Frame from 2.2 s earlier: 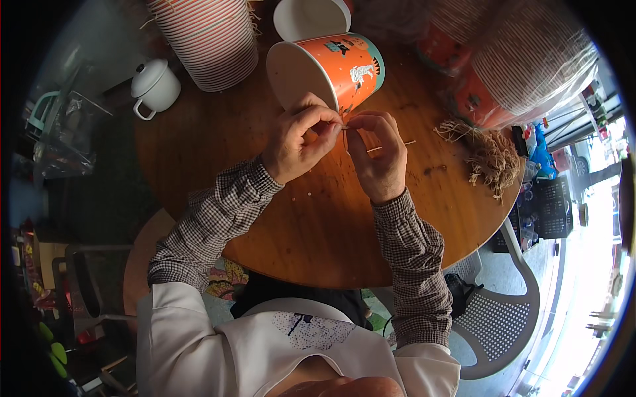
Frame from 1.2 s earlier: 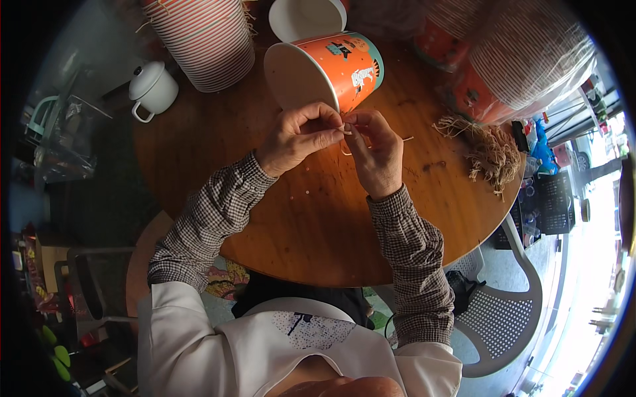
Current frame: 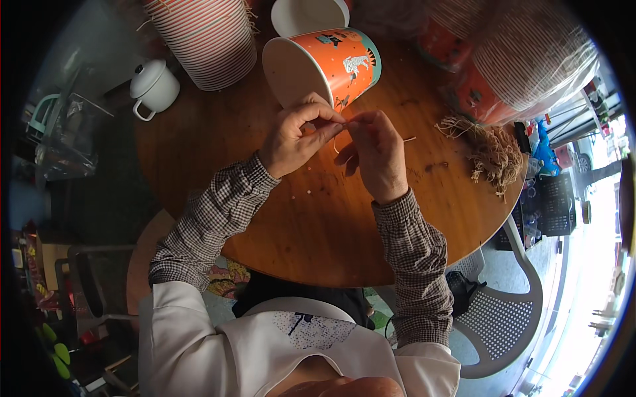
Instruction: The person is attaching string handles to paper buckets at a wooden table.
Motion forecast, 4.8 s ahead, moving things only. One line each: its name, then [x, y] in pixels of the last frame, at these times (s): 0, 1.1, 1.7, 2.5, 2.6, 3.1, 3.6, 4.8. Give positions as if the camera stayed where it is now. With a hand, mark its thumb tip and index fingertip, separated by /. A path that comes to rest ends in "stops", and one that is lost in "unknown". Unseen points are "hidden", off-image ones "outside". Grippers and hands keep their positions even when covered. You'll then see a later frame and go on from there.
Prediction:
orange paper bucket: [322, 69] [325, 74] [325, 73] [321, 70] [320, 71] [318, 69] [325, 77] [371, 90]
tan twine string: [337, 145] [355, 127] [354, 124] [342, 129] [341, 127] [339, 146] [318, 179] [389, 108]
left hand: [340, 125]/[342, 120] [342, 126]/[338, 121] [340, 129]/[337, 121] [331, 127]/[337, 120] [328, 127]/[331, 122] [325, 116]/[329, 111] [337, 129]/[344, 125] [345, 139]/[344, 132]
right hand: [352, 125]/[350, 127] [373, 116]/[372, 118] [380, 114]/[379, 118] [353, 131]/[358, 116] [352, 131]/[356, 121] [346, 150]/[349, 147] [324, 205]/[320, 203] [424, 153]/[388, 100]

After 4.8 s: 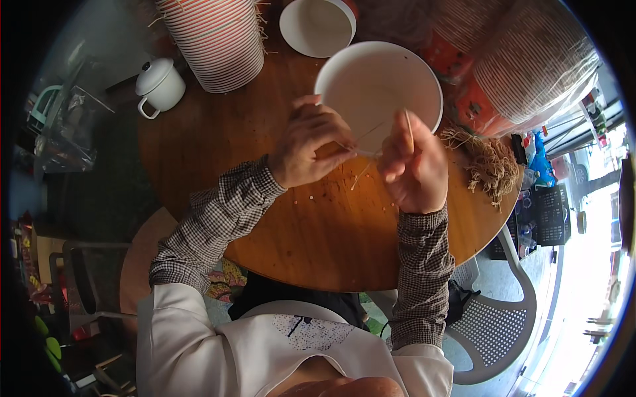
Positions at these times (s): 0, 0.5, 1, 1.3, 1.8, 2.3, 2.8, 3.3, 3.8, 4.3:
orange paper bucket: [378, 101] [377, 108] [345, 93] [333, 94] [339, 97] [339, 97] [339, 97] [339, 97] [339, 87] [338, 87]
tan twine string: [396, 119] [412, 109] [415, 118] [406, 91] [380, 118] [384, 116] [382, 113] [378, 116] [399, 79] [398, 82]
left hand: [351, 147]/[351, 140] [359, 144]/[353, 142] [319, 105]/[326, 104] [271, 69]/[285, 57] [374, 167]/[384, 133] [360, 157]/[364, 158] [358, 159]/[355, 154] [356, 158]/[354, 145] [301, 93]/[297, 85] [342, 126]/[347, 157]
right hand: [429, 163]/[396, 112] [453, 172]/[416, 101] [485, 145]/[461, 103] [483, 138]/[483, 106] [430, 140]/[423, 129] [428, 133]/[424, 123] [371, 150]/[367, 146] [393, 143]/[388, 142] [478, 130]/[475, 125] [374, 147]/[373, 146]

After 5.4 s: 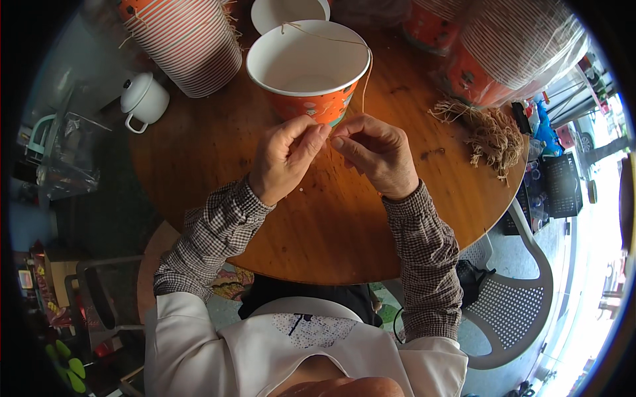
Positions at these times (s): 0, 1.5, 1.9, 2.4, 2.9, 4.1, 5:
orange paper bucket: [309, 71] [309, 71] [309, 71] [309, 71] [308, 79] [309, 85] [327, 88]
tan twine string: [371, 58] [372, 59] [372, 59] [372, 59] [367, 61] [372, 67] [358, 90]
left hand: [327, 127]/[323, 144] [325, 129]/[322, 124] [324, 128]/[325, 119] [327, 127]/[324, 118] [322, 106]/[330, 91] [324, 120]/[327, 108] [331, 115]/[324, 116]
right hand: [338, 140]/[337, 138] [336, 134]/[342, 134] [339, 139]/[345, 132] [337, 133]/[340, 135] [356, 110]/[347, 110] [338, 121]/[339, 124] [342, 126]/[350, 114]

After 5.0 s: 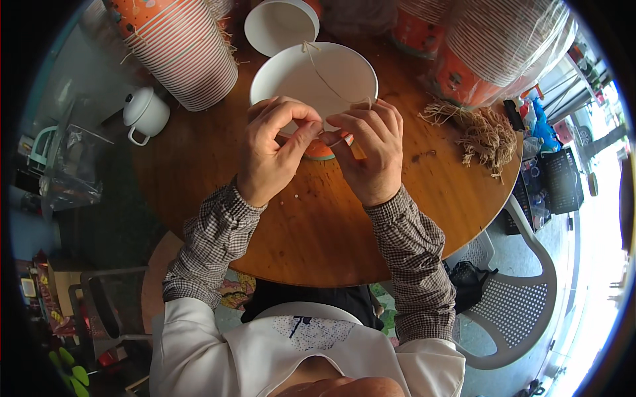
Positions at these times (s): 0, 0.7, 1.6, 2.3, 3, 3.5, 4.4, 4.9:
orange paper bucket: [314, 97] [313, 102] [320, 102] [334, 98] [317, 102] [308, 102] [298, 103] [302, 104]
tan twine string: [343, 98] [332, 97] [336, 95] [323, 99] [314, 95] [307, 95] [298, 98] [309, 97]
left hand: [319, 123]/[312, 124] [323, 134]/[321, 128] [329, 141]/[329, 133] [337, 150]/[328, 137] [302, 120]/[302, 114] [314, 131]/[310, 127] [285, 113]/[290, 118] [303, 132]/[307, 131]
right hand: [331, 133]/[336, 121] [337, 135]/[343, 120] [347, 124]/[355, 98] [327, 107]/[313, 74] [331, 134]/[336, 115] [337, 118]/[339, 118] [321, 137]/[320, 129] [315, 137]/[314, 129]

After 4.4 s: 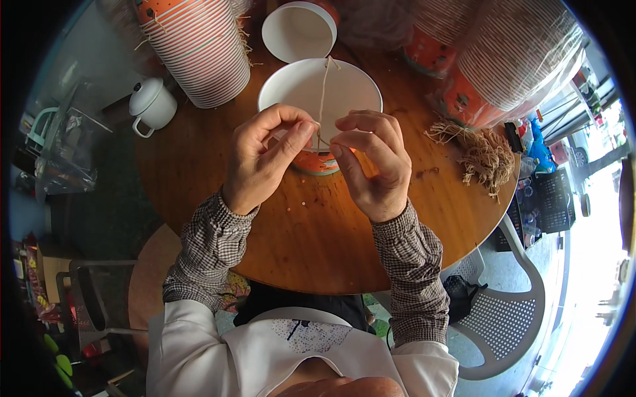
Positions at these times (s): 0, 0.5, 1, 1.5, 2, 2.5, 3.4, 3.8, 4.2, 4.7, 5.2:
tan twine string: [321, 109] [331, 109] [336, 108] [337, 109] [338, 106] [339, 105] [340, 104] [332, 106] [331, 106] [339, 108] [337, 114]
left hand: [307, 122]/[311, 127] [323, 143]/[326, 142] [332, 152]/[329, 146] [332, 144]/[326, 145] [321, 135]/[320, 132] [317, 133]/[316, 123] [321, 138]/[319, 133] [319, 135]/[320, 137] [321, 136]/[325, 135] [322, 144]/[320, 138] [309, 152]/[308, 149]
right hand: [339, 149]/[340, 142] [333, 149]/[334, 141] [333, 147]/[336, 139] [348, 135]/[344, 124] [336, 146]/[341, 138] [340, 148]/[345, 141] [340, 144]/[346, 134] [334, 148]/[340, 134] [328, 154]/[332, 139] [342, 138]/[347, 132] [357, 130]/[361, 124]

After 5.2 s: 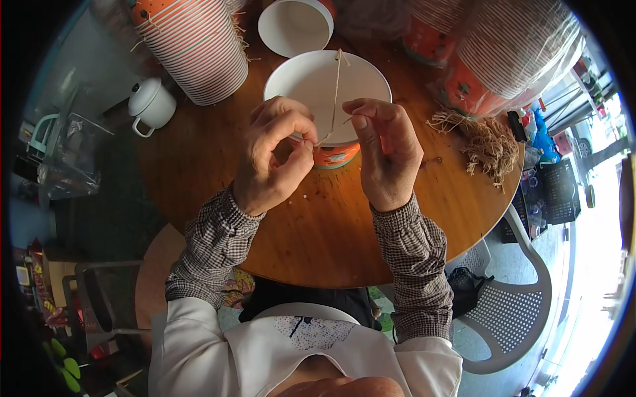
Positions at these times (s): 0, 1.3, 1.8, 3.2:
orange paper bucket: [328, 107] [334, 114] [340, 109] [311, 75]
tan twine string: [335, 103] [362, 102] [399, 101] [330, 120]
left hand: [308, 143]/[306, 140] [331, 128]/[329, 122] [331, 147]/[330, 147] [293, 115]/[295, 105]
right hand: [356, 120]/[360, 113] [352, 129]/[359, 117] [413, 101]/[416, 88] [367, 124]/[366, 109]

